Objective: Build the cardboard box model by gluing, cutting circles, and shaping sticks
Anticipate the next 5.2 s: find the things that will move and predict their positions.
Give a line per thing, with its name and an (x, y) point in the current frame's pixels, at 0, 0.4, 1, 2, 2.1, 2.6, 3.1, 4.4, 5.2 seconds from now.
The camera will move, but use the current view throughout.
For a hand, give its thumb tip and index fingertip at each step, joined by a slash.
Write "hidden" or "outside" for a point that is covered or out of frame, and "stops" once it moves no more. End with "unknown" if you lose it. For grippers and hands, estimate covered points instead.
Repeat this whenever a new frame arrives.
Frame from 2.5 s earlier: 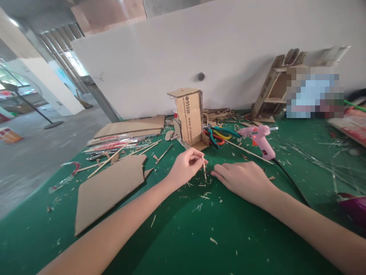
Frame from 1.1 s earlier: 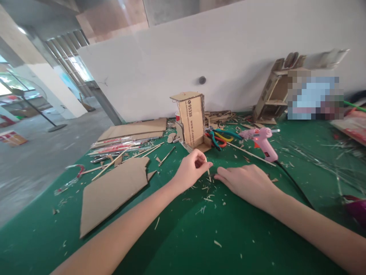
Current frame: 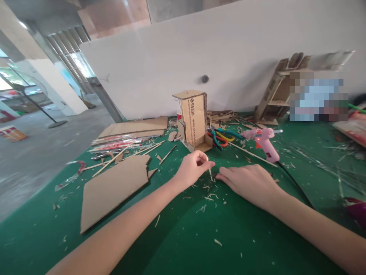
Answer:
left hand: (217, 164)/(208, 164) (217, 165)/(208, 163) (217, 164)/(207, 165) (211, 162)/(211, 163) (211, 162)/(211, 163) (212, 163)/(212, 162) (210, 163)/(213, 161) (209, 158)/(209, 159) (206, 158)/(209, 157)

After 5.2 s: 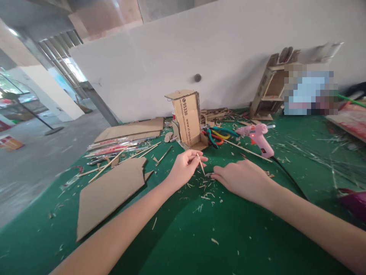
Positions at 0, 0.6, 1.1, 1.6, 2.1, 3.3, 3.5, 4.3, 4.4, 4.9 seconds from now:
right hand: (213, 175)/(222, 175) (214, 171)/(223, 175) (213, 173)/(222, 174) (212, 170)/(220, 172) (212, 173)/(220, 173) (211, 173)/(218, 172) (211, 171)/(219, 172) (211, 170)/(221, 172) (210, 170)/(221, 171) (211, 166)/(222, 169)

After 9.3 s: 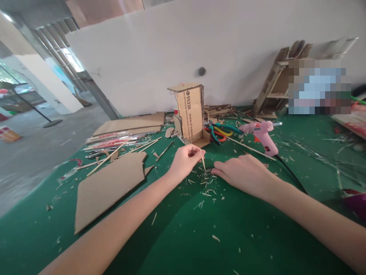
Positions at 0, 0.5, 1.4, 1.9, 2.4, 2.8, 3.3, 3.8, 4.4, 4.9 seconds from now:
small craft knife: (209, 170) (210, 163) (209, 165) (208, 163) (208, 169) (208, 170) (209, 164) stops
right hand: (213, 171)/(223, 172) (216, 162)/(225, 165) (215, 163)/(224, 166) (215, 165)/(223, 167) (214, 168)/(222, 169) (214, 167)/(223, 169) (216, 163)/(225, 167) stops

